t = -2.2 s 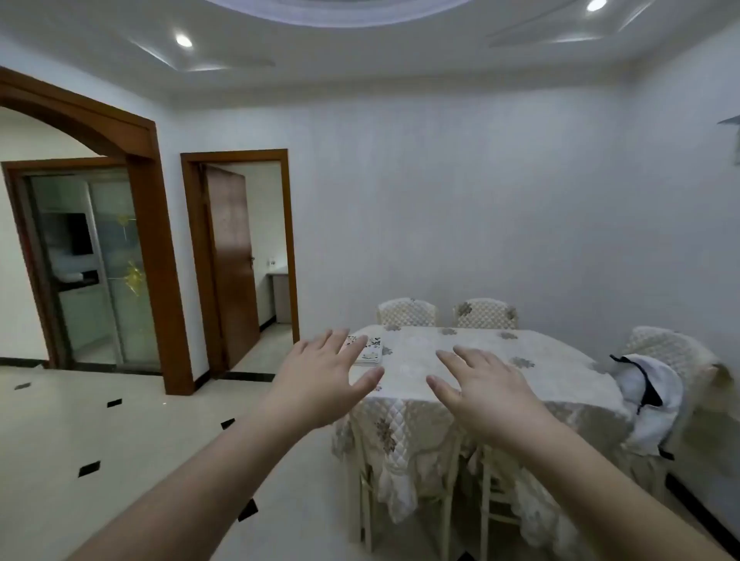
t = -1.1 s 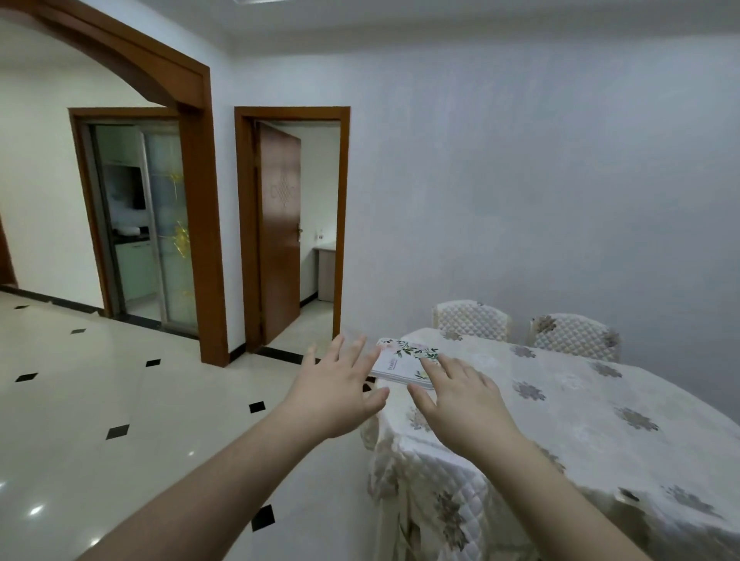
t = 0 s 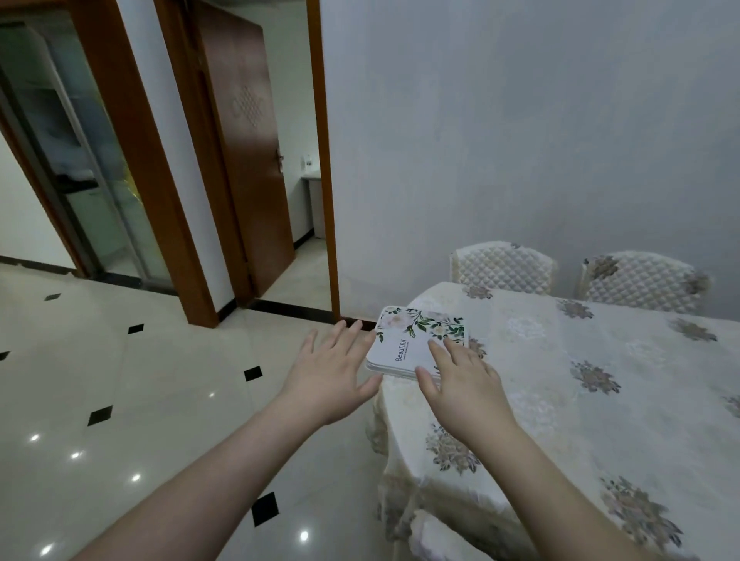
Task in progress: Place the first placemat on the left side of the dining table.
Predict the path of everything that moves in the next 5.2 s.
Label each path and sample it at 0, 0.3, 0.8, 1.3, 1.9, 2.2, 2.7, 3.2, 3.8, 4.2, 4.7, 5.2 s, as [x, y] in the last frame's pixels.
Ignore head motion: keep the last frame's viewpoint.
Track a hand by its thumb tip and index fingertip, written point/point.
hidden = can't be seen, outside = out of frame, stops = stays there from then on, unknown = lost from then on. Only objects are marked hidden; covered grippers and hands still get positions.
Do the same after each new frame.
white floral placemat with 'Beautiful' text: [417, 340] [417, 340] [417, 340] [417, 340] [417, 340] [418, 343] [418, 336] [413, 335] [375, 323] [401, 337] [471, 399] [536, 445]
left hand: [382, 371]/[374, 323] [352, 364]/[350, 335] [345, 330]/[351, 310] [375, 336]/[376, 327] [387, 341]/[388, 334] [386, 345]/[388, 333] [378, 330]/[381, 316] [368, 328]/[372, 319] [327, 309]/[331, 298] [344, 319]/[351, 307] [405, 357]/[407, 354] [446, 394]/[449, 390]
right hand: [420, 363]/[432, 333] [379, 351]/[393, 327] [379, 332]/[395, 317] [410, 335]/[425, 328] [433, 350]/[449, 340] [438, 350]/[459, 341] [458, 342]/[468, 331] [453, 338]/[459, 329] [423, 337]/[432, 326] [455, 365]/[464, 352] [557, 453]/[569, 436] [651, 510]/[658, 488]

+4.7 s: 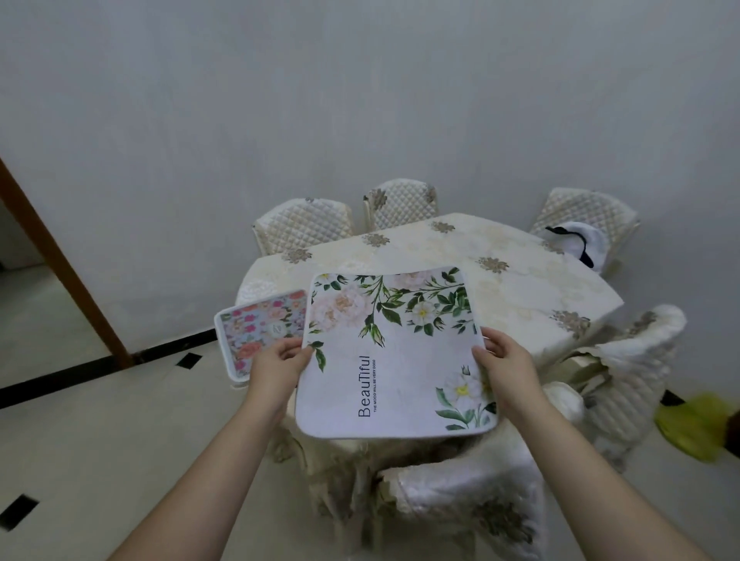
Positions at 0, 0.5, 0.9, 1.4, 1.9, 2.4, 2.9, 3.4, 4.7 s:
white floral placemat with 'Beautiful' text: [393, 349] [456, 353] [429, 343] [413, 352] [406, 361] [409, 370] stops
left hand: [312, 348]/[311, 344] [370, 359]/[368, 354] [358, 357]/[359, 352] [355, 372]/[352, 372] [356, 393]/[352, 392] [362, 401]/[355, 398] [360, 401]/[351, 397] [373, 359]/[368, 350] [395, 384]/[379, 378]
right hand: [476, 349]/[476, 331] [529, 348]/[526, 331] [491, 334]/[487, 321] [462, 336]/[459, 328] [450, 349]/[446, 340] [451, 352]/[446, 348] [454, 357]/[450, 352] [407, 345]/[400, 334] [408, 378]/[403, 364]

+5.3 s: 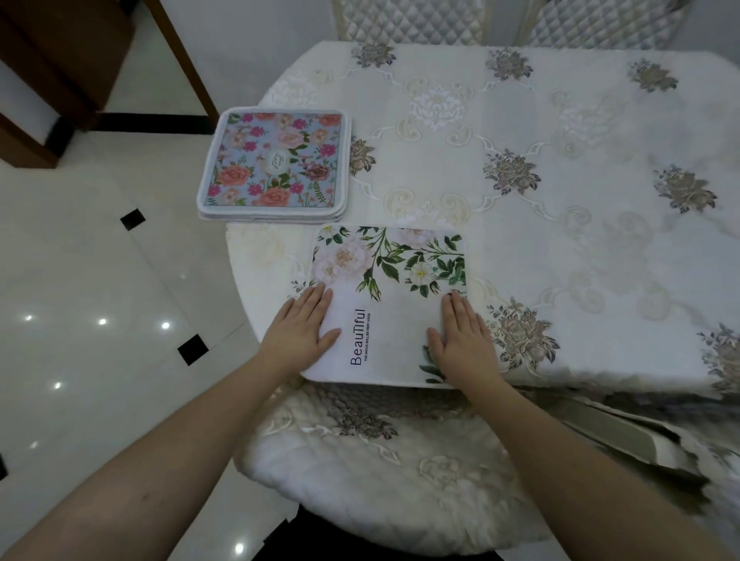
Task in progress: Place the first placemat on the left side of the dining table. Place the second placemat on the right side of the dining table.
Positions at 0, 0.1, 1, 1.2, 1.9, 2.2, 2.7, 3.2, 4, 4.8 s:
left hand: [338, 326]/[325, 288] [334, 326]/[320, 288] [262, 324]/[245, 274] [161, 355]/[151, 294] outside [73, 289]/[74, 237] [145, 213]/[146, 175] [173, 171]/[180, 143] [207, 158]/[221, 144] [232, 165]/[224, 142]
right hand: [433, 327]/[450, 296] [433, 326]/[449, 294] [307, 314]/[324, 270] [214, 352]/[233, 300] [104, 346]/[124, 290] [168, 285]/[188, 241] [210, 220]/[228, 187] [219, 182]/[241, 156] [263, 164]/[286, 145] [303, 160]/[329, 146]

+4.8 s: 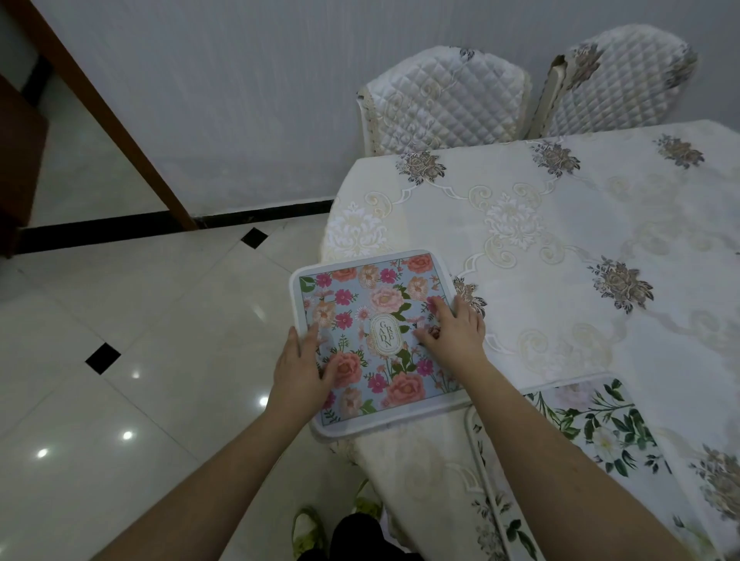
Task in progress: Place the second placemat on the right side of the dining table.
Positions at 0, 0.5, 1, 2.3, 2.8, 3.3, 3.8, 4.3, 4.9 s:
blue placemat with pink and orange flowers: [384, 337] [384, 338] [353, 341] [118, 268] [180, 179] [200, 120] [201, 62] [285, 50] [367, 42]
left hand: [338, 357]/[311, 323] [326, 353]/[302, 315] [276, 342]/[275, 329] [25, 248]/[29, 251] [107, 147]/[104, 160] [139, 90]/[142, 97] [155, 21]/[160, 26] [249, 4]/[253, 11] outside
right hand: [416, 326]/[434, 298] [445, 316]/[455, 289] [423, 319]/[417, 304] [195, 247]/[196, 237] [251, 168]/[257, 162] [262, 114]/[267, 108] [254, 67]/[258, 58] [330, 59]/[339, 54] [406, 61]/[416, 62]

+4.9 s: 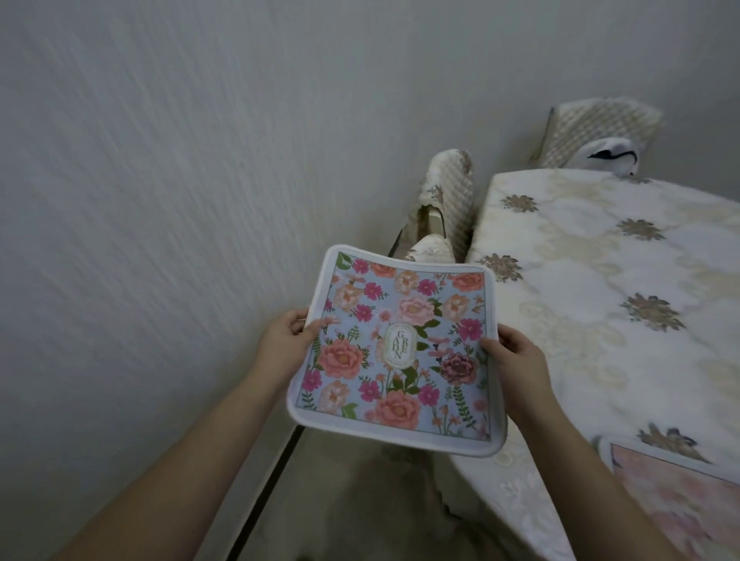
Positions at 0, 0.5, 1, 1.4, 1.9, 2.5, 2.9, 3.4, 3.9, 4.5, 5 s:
blue placemat with pink and orange flowers: [399, 346] [410, 317] [485, 330] [526, 339] [517, 361] [502, 359] [500, 357] [503, 366] stops
left hand: [327, 320]/[322, 317] [354, 273]/[351, 269] [452, 269]/[452, 267] [506, 275]/[502, 275] [524, 307]/[519, 306] [519, 311]/[514, 309] [517, 307]/[515, 307] [517, 313]/[519, 310] [532, 316]/[551, 318] [541, 364]/[570, 371] [546, 340]/[576, 340]
right hand: [484, 337]/[481, 327] [485, 327]/[492, 322] [559, 375]/[563, 367] [591, 396]/[598, 390] [543, 417]/[553, 420] [508, 402]/[520, 409] [509, 405]/[517, 417] [511, 416]/[519, 422] [528, 400]/[556, 416] [546, 369]/[576, 387] [541, 406]/[573, 436]

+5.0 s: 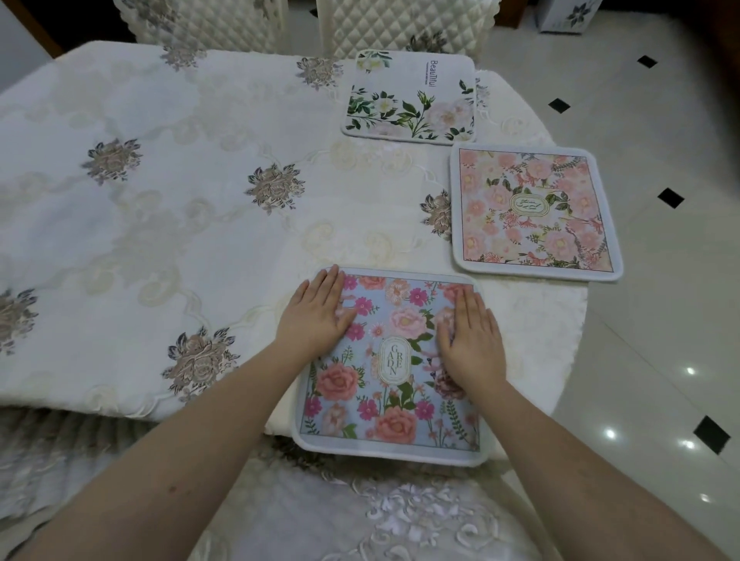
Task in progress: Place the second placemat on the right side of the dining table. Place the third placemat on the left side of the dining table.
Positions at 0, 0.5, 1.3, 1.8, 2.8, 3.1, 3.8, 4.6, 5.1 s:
left hand: [353, 306]/[339, 270] [369, 357]/[366, 326] [318, 434]/[321, 356] [350, 384]/[356, 328] [702, 411]/[658, 339] [716, 376]/[687, 318] [718, 263]/[678, 230] outside/[683, 170] [628, 189]/[588, 175]
right hand: [445, 319]/[465, 291] [384, 354]/[397, 321] [428, 451]/[432, 373] [462, 406]/[479, 363] outside outside outside outside [677, 149]/[641, 133]

